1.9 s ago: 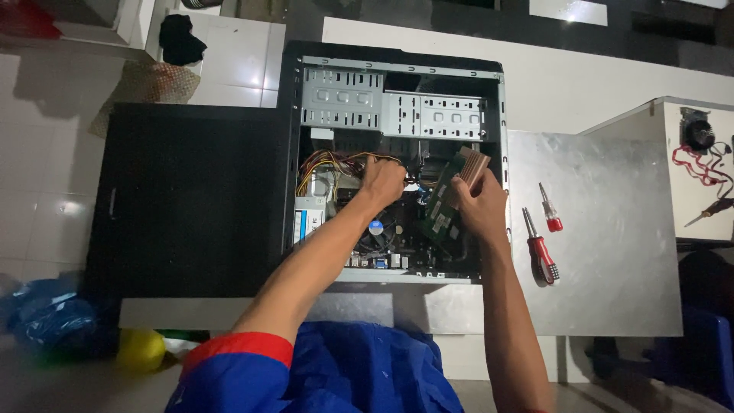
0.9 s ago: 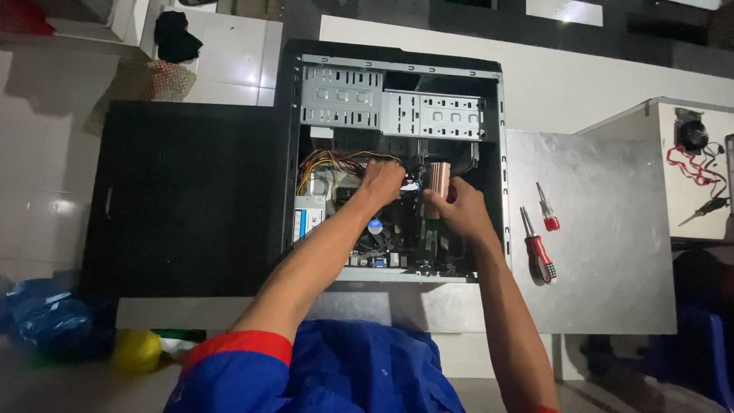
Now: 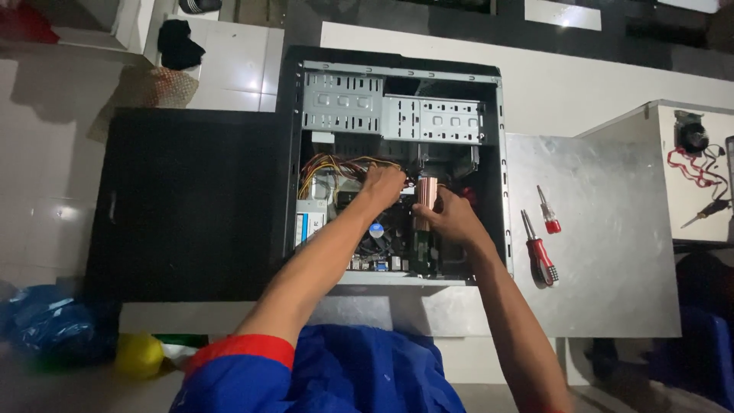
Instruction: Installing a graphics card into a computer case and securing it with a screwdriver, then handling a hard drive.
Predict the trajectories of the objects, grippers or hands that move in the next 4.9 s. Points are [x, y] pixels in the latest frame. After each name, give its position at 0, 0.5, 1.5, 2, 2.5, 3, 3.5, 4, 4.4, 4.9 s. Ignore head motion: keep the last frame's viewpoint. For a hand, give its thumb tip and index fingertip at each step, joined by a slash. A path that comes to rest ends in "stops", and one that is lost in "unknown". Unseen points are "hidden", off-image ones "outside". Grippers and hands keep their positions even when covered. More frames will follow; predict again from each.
green graphics card with copper heatsink: [424, 219] [423, 218] [421, 219] [422, 218] [436, 211] [437, 196] [417, 196] [410, 195] [405, 192] [394, 189]
left hand: [405, 187]/[395, 187] [401, 186]/[395, 186] [402, 185]/[396, 186] [404, 186]/[398, 188] [401, 187]/[397, 196] [427, 176]/[425, 159] [410, 177]/[403, 181] [401, 166]/[398, 180] [402, 156]/[400, 153] [390, 159]/[410, 173]
right hand: [412, 205]/[429, 196] [414, 206]/[427, 203] [410, 210]/[428, 212] [405, 209]/[427, 211] [437, 196]/[446, 195] [447, 182]/[447, 190] [423, 189]/[447, 146] [423, 194]/[445, 152] [412, 204]/[443, 135] [393, 201]/[443, 133]

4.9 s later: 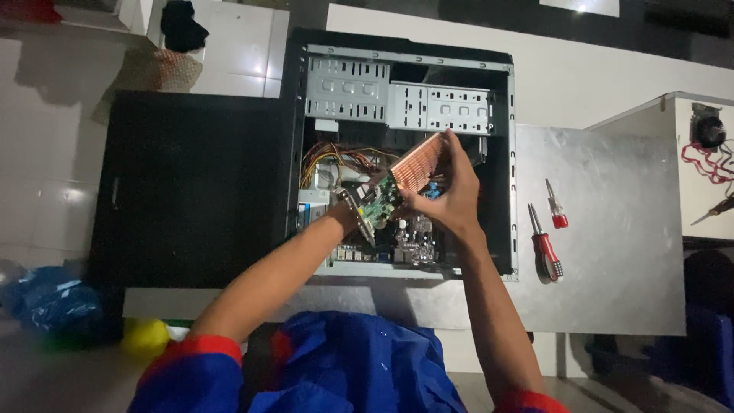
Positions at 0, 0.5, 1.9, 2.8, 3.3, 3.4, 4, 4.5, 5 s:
green graphics card with copper heatsink: [397, 184] [430, 166] [427, 160] [471, 176] [474, 182] [472, 184] [468, 193] [432, 172] [432, 166]
left hand: [394, 153]/[413, 167] [381, 141]/[383, 142] [404, 156]/[381, 179] [404, 160]/[408, 145] [408, 177]/[410, 166] [411, 186]/[412, 174] [405, 194]/[413, 173] [432, 174]/[438, 175] [442, 188]/[437, 176]
right hand: [395, 197]/[449, 128] [475, 156]/[480, 137] [472, 148]/[475, 133] [491, 163]/[489, 147] [479, 165]/[499, 160] [474, 166]/[495, 160] [480, 160]/[485, 164] [477, 160]/[453, 159] [466, 161]/[460, 149]

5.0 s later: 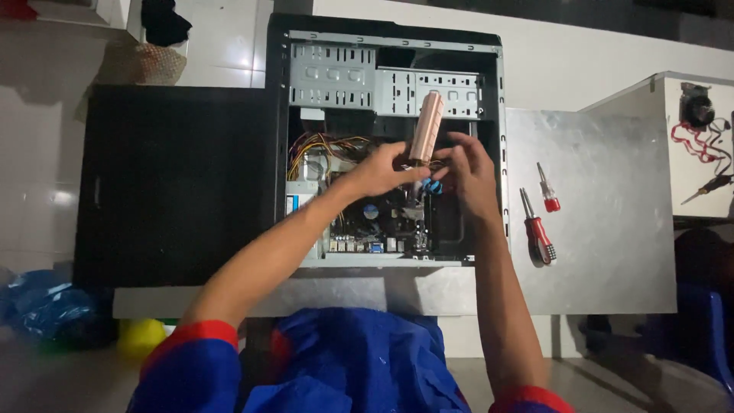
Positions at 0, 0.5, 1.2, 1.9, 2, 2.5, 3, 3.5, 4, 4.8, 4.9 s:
green graphics card with copper heatsink: [422, 151] [440, 182] [422, 199] stops
left hand: [433, 174]/[427, 162] [398, 166]/[398, 163] [393, 166]/[394, 151] [399, 165]/[402, 162] [393, 162]/[406, 148] [395, 165]/[408, 146] [395, 169]/[401, 153] stops
right hand: [457, 146]/[450, 134] [428, 174]/[448, 176] [407, 201]/[426, 199] [406, 196]/[421, 202] [405, 192]/[418, 201] [408, 197]/[424, 199] [403, 197]/[421, 202] [404, 194]/[421, 201] [405, 194]/[423, 198] [407, 197]/[423, 187] [405, 195]/[424, 189]

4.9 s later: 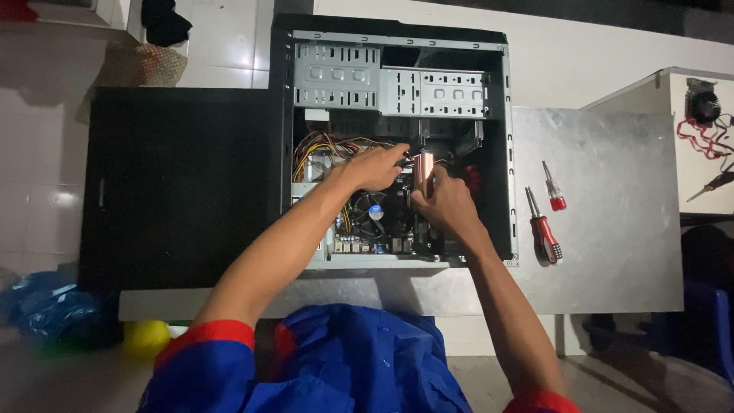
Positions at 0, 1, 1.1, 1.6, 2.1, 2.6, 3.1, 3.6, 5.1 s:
green graphics card with copper heatsink: [423, 195] [423, 195] [422, 195] [426, 195] [443, 174] [420, 153] [400, 168] [450, 152] [540, 260]
left hand: [399, 167]/[405, 148] [400, 169]/[404, 151] [399, 168]/[404, 152] [397, 159]/[407, 149] [410, 135]/[411, 151] [409, 146]/[427, 134] [399, 152]/[426, 173] [410, 127]/[424, 131] [375, 104]/[389, 106]
right hand: [410, 193]/[428, 187] [411, 195]/[427, 191] [411, 195]/[427, 189] [416, 188]/[428, 173] [460, 161]/[457, 150] [455, 160]/[445, 134] [429, 150]/[422, 136] [484, 128]/[481, 135] [527, 242]/[553, 228]

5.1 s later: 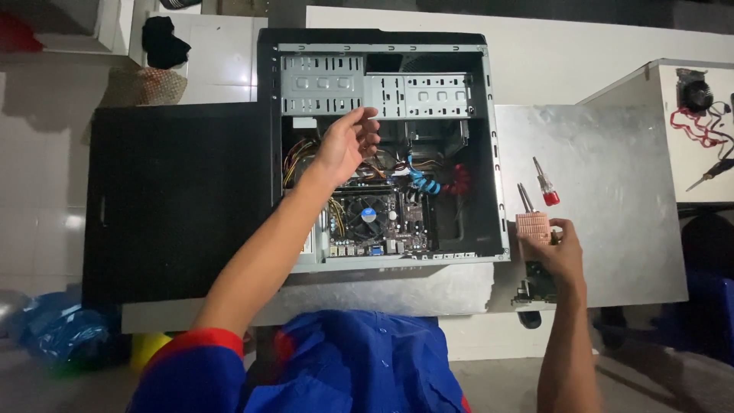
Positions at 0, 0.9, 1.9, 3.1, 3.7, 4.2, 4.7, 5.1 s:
large screwdriver with red and black handle: [529, 206] [529, 206] [545, 198] [594, 181] [485, 78] [441, 64] [440, 58] [429, 59]
small clear screwdriver with red cap: [546, 185] [546, 185] [542, 186] [552, 166] stops
left hand: [361, 110]/[375, 111] [360, 111]/[375, 112] [364, 115]/[377, 117] [372, 120]/[381, 124] [399, 121]/[403, 108] [414, 102]/[418, 103] [413, 106]/[406, 114] [395, 103]/[409, 110]
right hand: [520, 238]/[546, 222] [519, 235]/[552, 222] [554, 214]/[565, 199] [592, 196]/[600, 187] [485, 77]/[516, 55] [430, 72]/[449, 46] [425, 75]/[444, 46] [424, 57]/[441, 52]

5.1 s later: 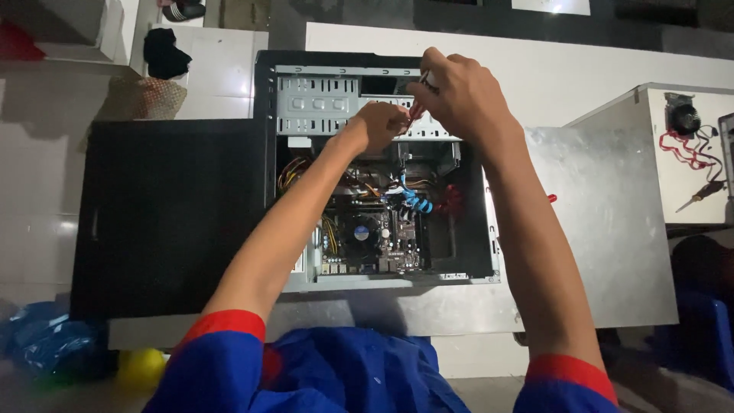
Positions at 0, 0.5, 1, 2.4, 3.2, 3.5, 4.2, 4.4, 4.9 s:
left hand: [390, 126]/[404, 133] [409, 126]/[414, 133] [414, 129]/[410, 133] [414, 125]/[414, 132] [415, 130]/[403, 130] [411, 123]/[411, 130] [402, 127]/[407, 133] [409, 132]/[395, 137] [410, 131]/[402, 127]
right hand: [418, 87]/[435, 82] [426, 97]/[426, 91] [418, 117]/[412, 93] [419, 109]/[421, 82] [418, 81]/[420, 72] [409, 94]/[421, 66] [428, 103]/[427, 66] [411, 89]/[431, 79] [406, 93]/[422, 60]

